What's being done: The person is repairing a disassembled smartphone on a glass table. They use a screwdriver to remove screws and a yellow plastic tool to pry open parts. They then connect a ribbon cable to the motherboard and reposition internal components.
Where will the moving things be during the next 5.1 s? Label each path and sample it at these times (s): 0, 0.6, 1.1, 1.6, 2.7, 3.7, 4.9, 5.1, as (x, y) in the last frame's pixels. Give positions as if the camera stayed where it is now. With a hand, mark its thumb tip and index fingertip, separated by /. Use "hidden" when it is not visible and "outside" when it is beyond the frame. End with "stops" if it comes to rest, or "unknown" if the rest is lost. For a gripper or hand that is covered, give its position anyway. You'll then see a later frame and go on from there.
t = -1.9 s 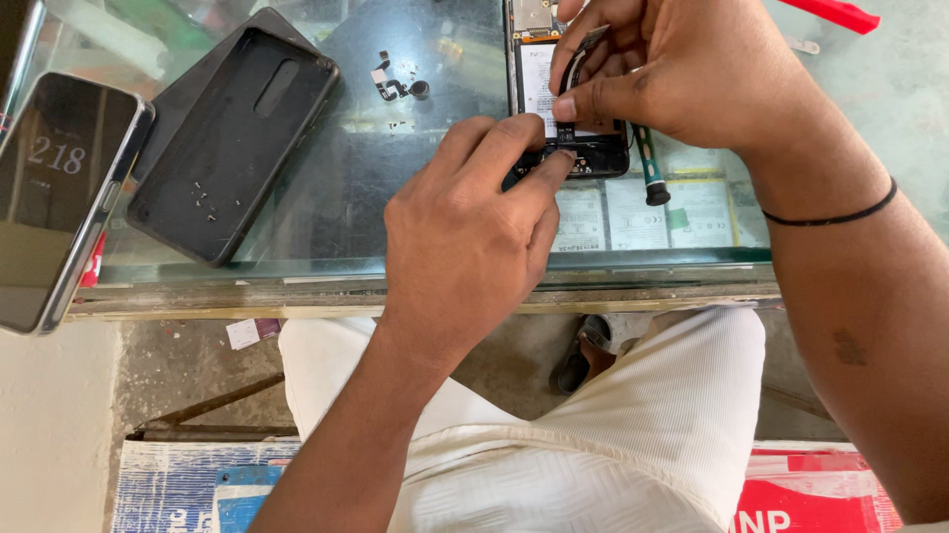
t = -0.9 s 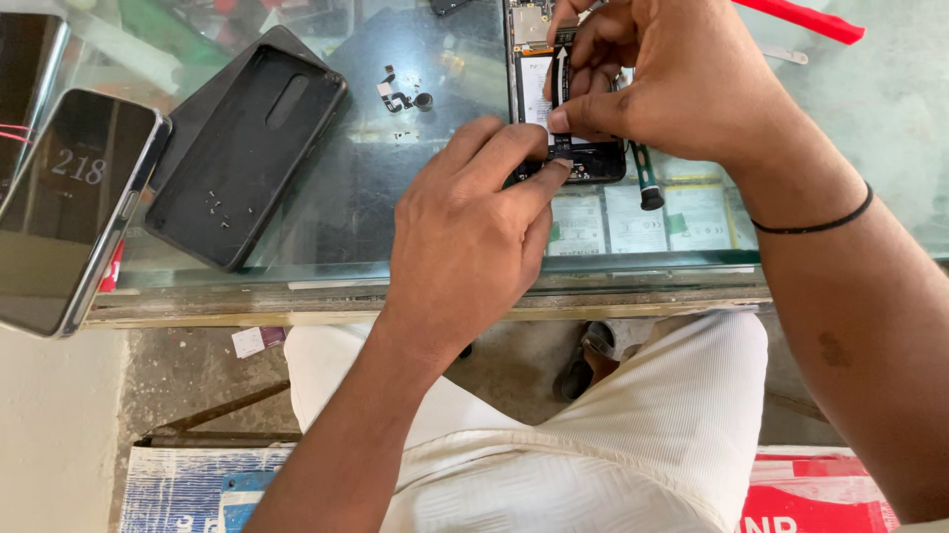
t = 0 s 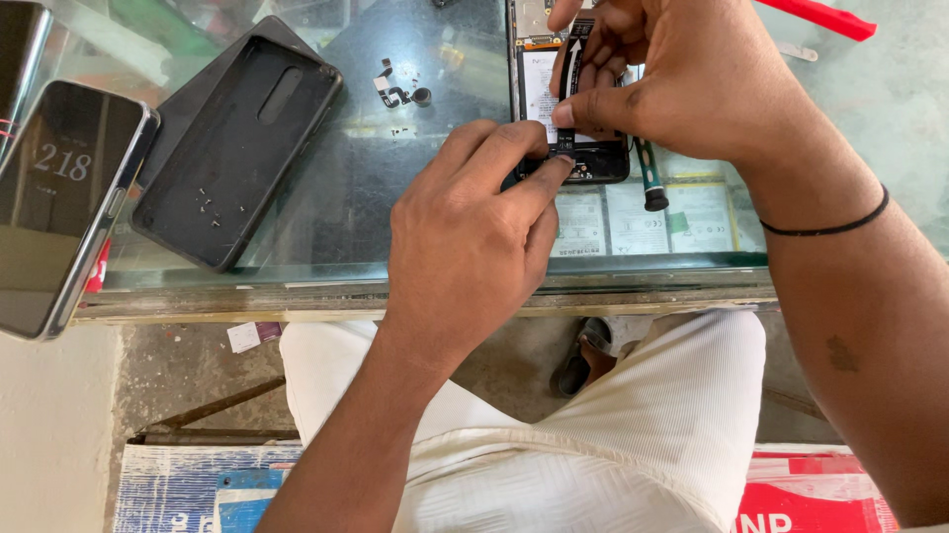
black ribbon cable with white arrow: (568, 81) (575, 78) (572, 79) (567, 81) (560, 87) (557, 60) (585, 58) (585, 57)
left hand: (545, 195)/(561, 163) (544, 193)/(561, 166) (547, 192)/(564, 164) (562, 177)/(554, 165) (544, 179)/(553, 145) outside (508, 9)/(528, 5) (512, 3)/(531, 3)
right hand: (556, 116)/(559, 30) (564, 103)/(566, 30) (561, 103)/(561, 28) (566, 106)/(582, 78) (581, 55)/outside (600, 23)/outside (573, 65)/(580, 36) (580, 55)/(589, 33)

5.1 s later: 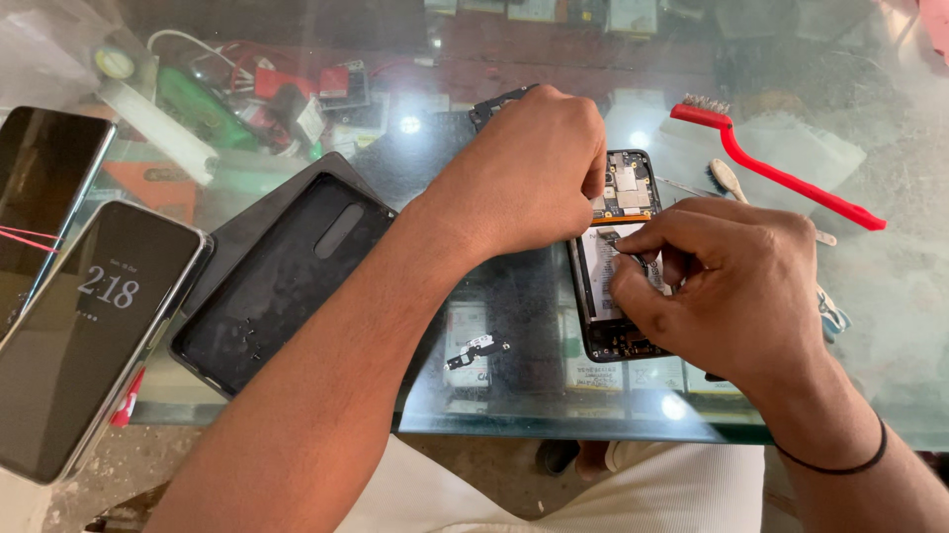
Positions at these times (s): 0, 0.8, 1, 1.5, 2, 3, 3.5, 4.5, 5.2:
left hand: (563, 195)/(580, 199) (566, 196)/(580, 202) (568, 196)/(582, 203) (559, 213)/(593, 214) (558, 212)/(589, 211) (564, 212)/(582, 213) (570, 191)/(579, 204) (610, 186)/(604, 147) (573, 196)/(596, 190)
right hand: (627, 262)/(637, 244) (615, 264)/(629, 241) (614, 265)/(624, 240) (608, 265)/(616, 245) (609, 267)/(618, 236) (611, 260)/(620, 233) (609, 255)/(619, 229) (616, 267)/(621, 238) (615, 303)/(622, 261)

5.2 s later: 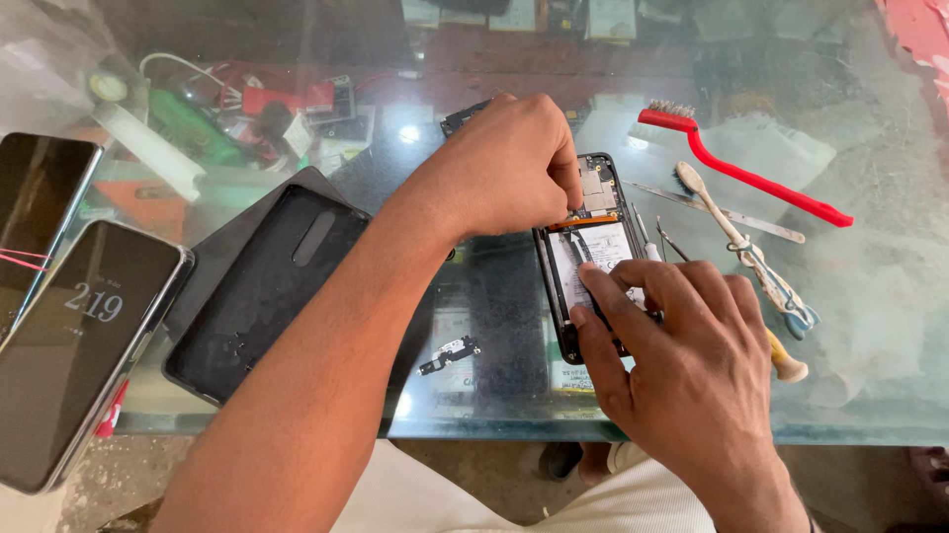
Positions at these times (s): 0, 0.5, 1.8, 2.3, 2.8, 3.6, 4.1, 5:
disassembled smartphone: (587, 252) (587, 252) (587, 252) (587, 252) (587, 252) (587, 252) (587, 252) (596, 279)
black ribbon cable with white arrow: (583, 261) (573, 240) hidden (574, 244) (576, 249) (591, 282) (591, 282) (597, 301)
left hand: (544, 208)/(566, 200) (542, 210)/(567, 206) (562, 212)/(569, 206) (557, 218)/(571, 213) (560, 217)/(575, 209) (553, 207)/(564, 213) (559, 215)/(564, 202) (529, 183)/(515, 189)
right hand: (582, 311)/(587, 270) (550, 325)/(577, 252) (537, 320)/(573, 241) (538, 327)/(582, 265) (543, 328)/(586, 271) (592, 321)/(625, 295) (745, 354)/(755, 347) (685, 486)/(643, 398)

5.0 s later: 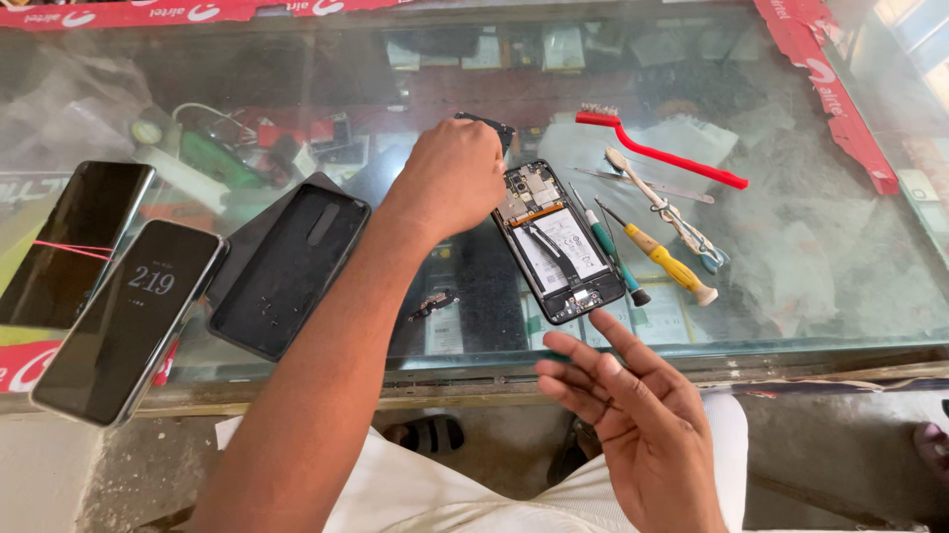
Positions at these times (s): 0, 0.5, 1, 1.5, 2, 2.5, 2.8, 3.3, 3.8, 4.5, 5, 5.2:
disassembled smartphone: (555, 241) (541, 247) (536, 252) (579, 335) (612, 392) (629, 401) (636, 409) (621, 393) (623, 397) (630, 417) (627, 439) (630, 444)
black ribbon cable with white arrow: (553, 253) (546, 266) (541, 291) (564, 384) (571, 463) (576, 445) (582, 466) (575, 441) (572, 437) hidden hidden hidden
left hand: (492, 165)/(483, 173) (492, 154)/(472, 190) (490, 203)/(482, 171) (533, 340)/(541, 263) (540, 436)/(569, 408) (550, 497)/(579, 417) (532, 512)/(567, 421) (537, 475)/(567, 405) (537, 486)/(558, 420) (549, 474)/(567, 440) (540, 476)/(553, 433) (537, 474)/(554, 446)
right hand: (617, 363)/(590, 316) (619, 376)/(597, 329) (638, 411)/(650, 348) (598, 402)/(596, 341) (600, 476)/(624, 402) (594, 478)/(630, 408) (600, 477)/(632, 412) (593, 453)/(619, 411) (588, 457)/(620, 409) (584, 478)/(622, 417) (574, 486)/(618, 422) (570, 489)/(613, 421)

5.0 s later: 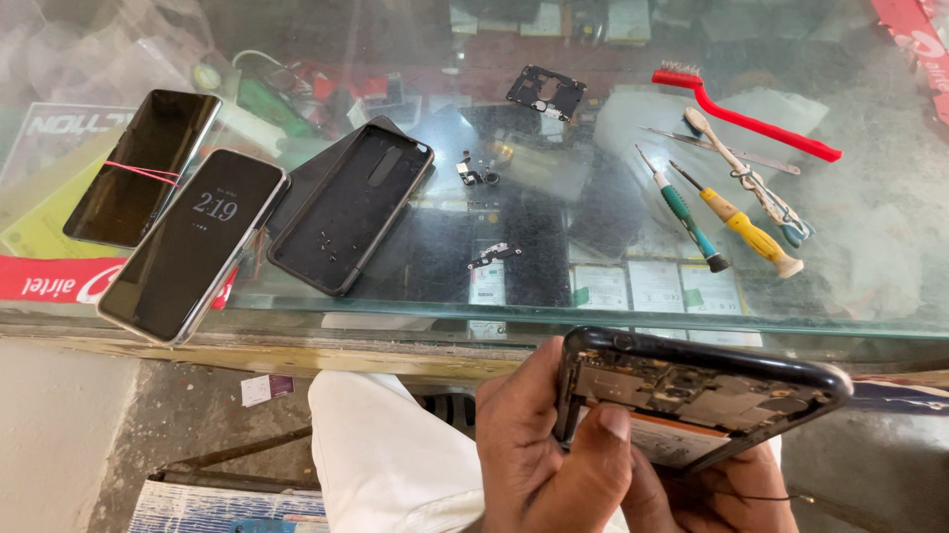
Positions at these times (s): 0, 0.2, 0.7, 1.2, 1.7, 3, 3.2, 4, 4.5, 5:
disassembled smartphone: (691, 400) (695, 404) (744, 465) (688, 486) (694, 394) (599, 298) (597, 297) (609, 283) (604, 256) (589, 223)
black ribbon cable with white arrow: hidden hidden hidden hidden hidden (585, 323) (586, 322) (598, 294) (594, 266) (586, 231)
left hand: (617, 408)/(629, 370) (615, 405)/(630, 383) (638, 447)/(662, 415) (656, 467)/(663, 433) (621, 392)/(622, 386) (565, 285)/(598, 284) (563, 279)/(596, 280) (582, 397)/(577, 322) (568, 357)/(565, 299) (577, 331)/(563, 275)
right hand: (628, 444)/(681, 383) (625, 445)/(677, 380) (640, 440)/(688, 383) (635, 431)/(681, 379) (626, 413)/(664, 366) (593, 351)/(600, 336) (601, 349)/(600, 333) (676, 331)/(631, 293) (660, 311)/(653, 288) (653, 300)/(662, 268)

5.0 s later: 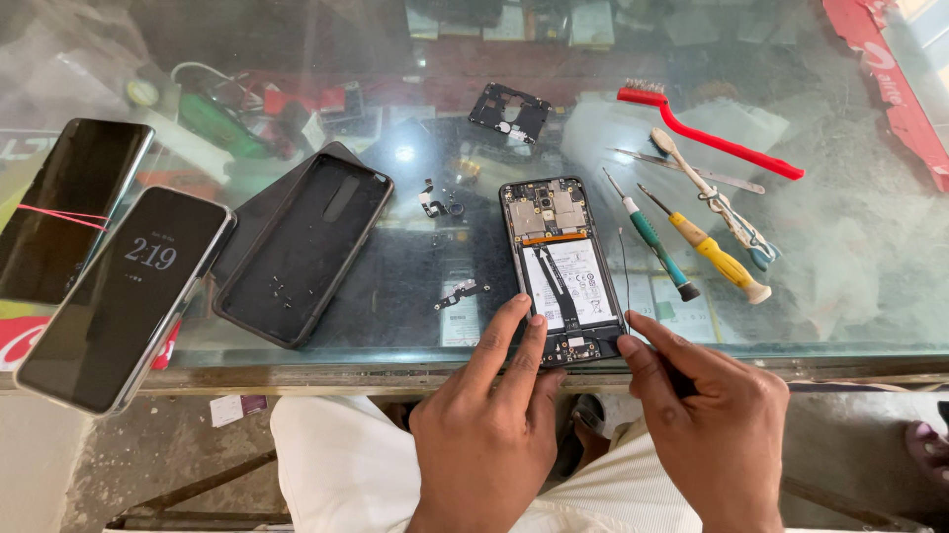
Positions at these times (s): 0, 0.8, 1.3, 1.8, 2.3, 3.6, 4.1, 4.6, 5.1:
small narrow black and silver bracket: (461, 293) (461, 293) (461, 293) (461, 293) (461, 293) (461, 293) (489, 349) (574, 336) (578, 341)
left hand: (553, 379)/(536, 322) (546, 373)/(543, 325) (598, 386)/(584, 334) (603, 386)/(589, 326) outside/(707, 455) (514, 364)/(503, 318) (461, 385)/(482, 349) (557, 369)/(569, 335) (571, 375)/(568, 340)
right hand: (629, 342)/(637, 308) (637, 323)/(639, 299) (639, 339)/(642, 305) (637, 340)/(638, 307) (660, 323)/(659, 301) (605, 358)/(645, 295) (596, 360)/(635, 301) (597, 362)/(631, 306) (600, 366)/(630, 311)

